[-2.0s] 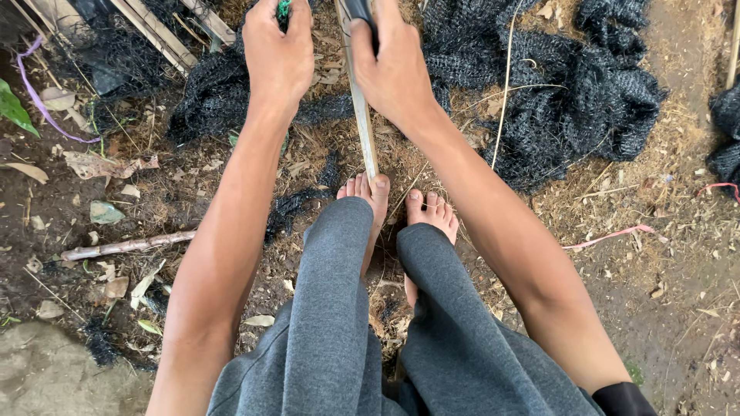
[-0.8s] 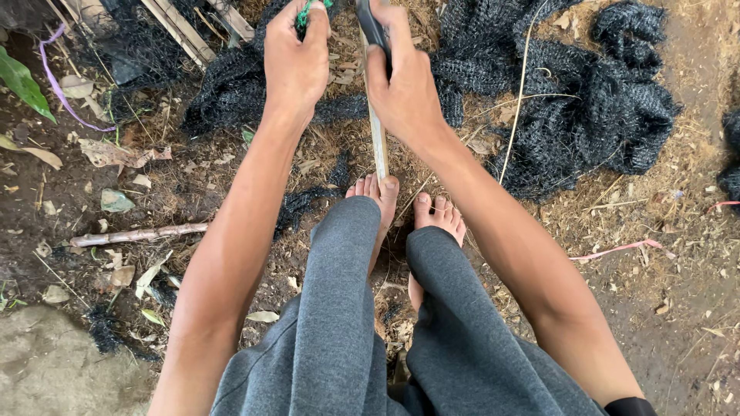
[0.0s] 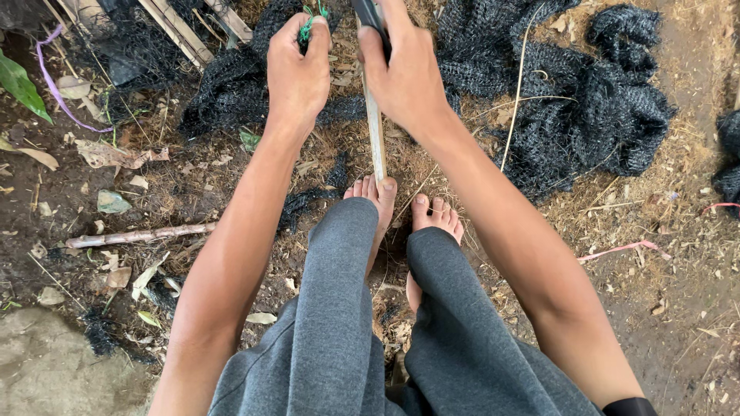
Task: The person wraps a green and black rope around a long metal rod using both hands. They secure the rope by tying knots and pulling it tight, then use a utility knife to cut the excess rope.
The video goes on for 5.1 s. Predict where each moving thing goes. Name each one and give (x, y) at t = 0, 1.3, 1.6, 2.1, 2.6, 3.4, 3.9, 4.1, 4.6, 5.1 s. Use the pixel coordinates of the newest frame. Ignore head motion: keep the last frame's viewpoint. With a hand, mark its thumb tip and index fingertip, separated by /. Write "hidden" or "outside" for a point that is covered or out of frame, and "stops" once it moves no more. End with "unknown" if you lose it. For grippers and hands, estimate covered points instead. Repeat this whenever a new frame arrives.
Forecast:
black and teal utility knife: (369, 16) (409, 48) (401, 44) (358, 14) (372, 17) (353, 16) (367, 15) (353, 23) (352, 21) (362, 98)
scrap of green rope and black netting: (306, 30) (286, 4) (290, 4) (296, 4) (298, 6) (303, 7) (299, 16) (297, 14) (290, 15) (257, 16)
left hand: (324, 8)/(328, 38) outside outside outside outside outside outside/(330, 11) outside/(328, 10) outside/(319, 15) outside/(291, 27)
right hand: (366, 32)/outside (417, 83)/(419, 22) (411, 80)/(411, 16) (381, 48)/outside (388, 57)/outside (379, 68)/(369, 5) (385, 62)/outside (378, 78)/(364, 14) (377, 78)/(367, 10) (377, 136)/(368, 76)

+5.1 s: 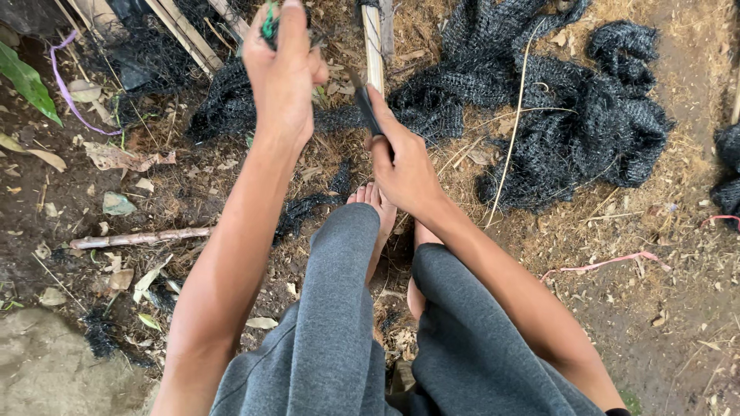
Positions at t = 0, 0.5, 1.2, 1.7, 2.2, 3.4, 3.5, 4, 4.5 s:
black and teal utility knife: (367, 106) (445, 118) (455, 129) (459, 129) (464, 118) (438, 51) (429, 23) (444, 48) (428, 58)
scrap of green rope and black netting: (269, 25) (281, 124) (309, 209) stops
left hand: (295, 9)/(300, 37) (298, 112)/(297, 145) (401, 95)/(396, 58) (400, 65)/(408, 39) (435, 63)/(425, 53) (445, 85)/(439, 76) (444, 87)/(437, 77) (481, 141)/(478, 126) (462, 112)/(454, 103)
right hand: (381, 143)/(374, 85) (444, 150)/(454, 104) (445, 156)/(460, 122) (447, 156)/(459, 126) (450, 146)/(459, 121) (453, 63)/(441, 44) (442, 35)/(432, 16) (460, 56)/(449, 41) (452, 66)/(439, 51)

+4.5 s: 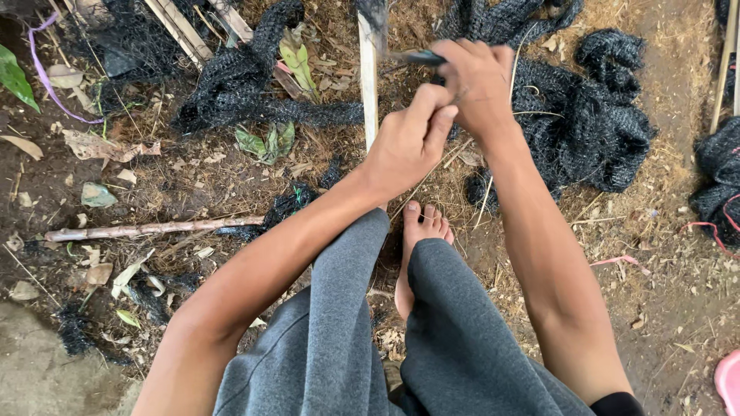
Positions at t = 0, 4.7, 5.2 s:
black and teal utility knife: (421, 58) (469, 125) (469, 125)

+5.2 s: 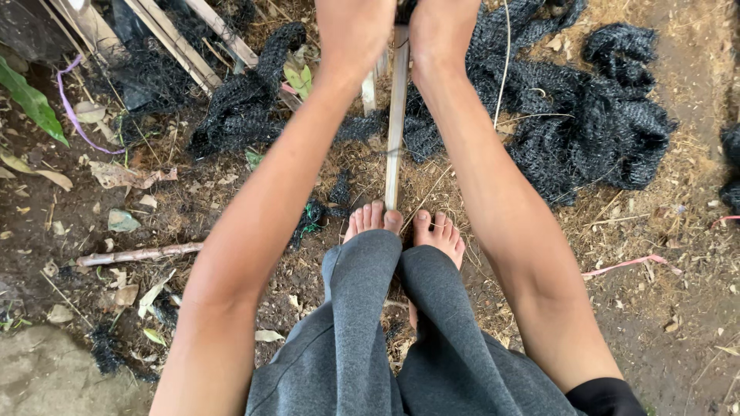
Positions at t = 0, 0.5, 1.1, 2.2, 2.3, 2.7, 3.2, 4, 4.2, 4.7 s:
long flat rod wrapped in green and black rope: hidden (402, 30) outside (409, 60) (394, 70) (352, 98) (353, 208) (386, 222) (387, 223) (387, 228)

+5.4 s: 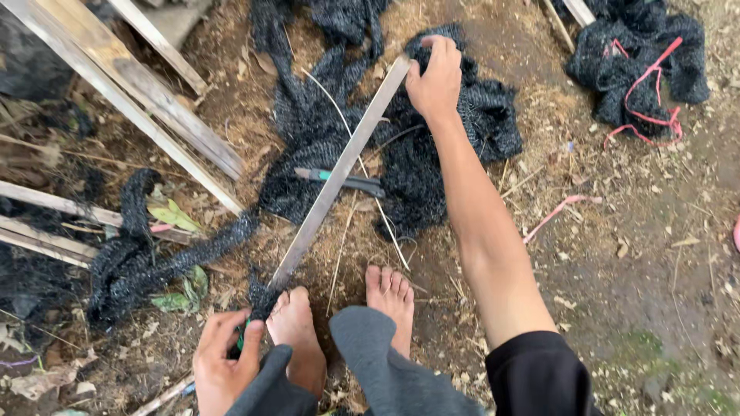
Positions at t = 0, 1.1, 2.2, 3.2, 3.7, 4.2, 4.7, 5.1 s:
long flat rod wrapped in green and black rope: (261, 303) (265, 279) (189, 288) (275, 269) (256, 298) (251, 299) (277, 299) (265, 297)
left hand: (257, 324)/(245, 313) (256, 298)/(264, 289) (184, 319)/(188, 299) (289, 268)/(255, 251) (310, 246)/(301, 235) (285, 232)/(283, 219) (244, 296)/(265, 290) (233, 296)/(253, 291)
right hand: (407, 50)/(421, 23) (303, 301)/(293, 305) (607, 238)/(609, 263) (317, 251)/(321, 256) (336, 206)/(339, 221) (322, 206)/(331, 219) (296, 290)/(300, 266) (296, 297)/(294, 273)

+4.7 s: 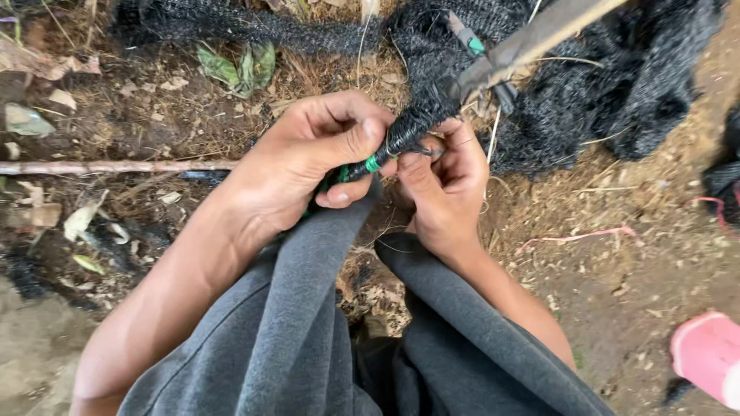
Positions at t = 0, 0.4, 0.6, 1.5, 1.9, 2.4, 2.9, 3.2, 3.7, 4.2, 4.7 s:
long flat rod wrapped in green and black rope: (387, 148) (372, 137) (378, 132) (393, 106) (381, 106) (376, 104) (381, 103) (384, 102) (389, 97) (407, 106) (403, 123)
left hand: (377, 119)/(390, 129) (357, 111)/(371, 120) (363, 108)/(369, 120) (385, 129)/(385, 90) (390, 133)/(371, 96) (387, 120)/(368, 93) (386, 121)/(372, 94) (387, 120)/(371, 98) (396, 118)/(379, 100) (395, 129)/(395, 121) (390, 119)/(391, 143)
right hand: (406, 151)/(416, 128) (397, 158)/(403, 132) (404, 154)/(405, 131) (427, 136)/(416, 119) (426, 137)/(409, 120) (434, 135)/(411, 116) (438, 132)/(406, 118) (436, 132)/(407, 120) (436, 135)/(404, 120) (411, 139)/(419, 129) (399, 138)/(404, 101)

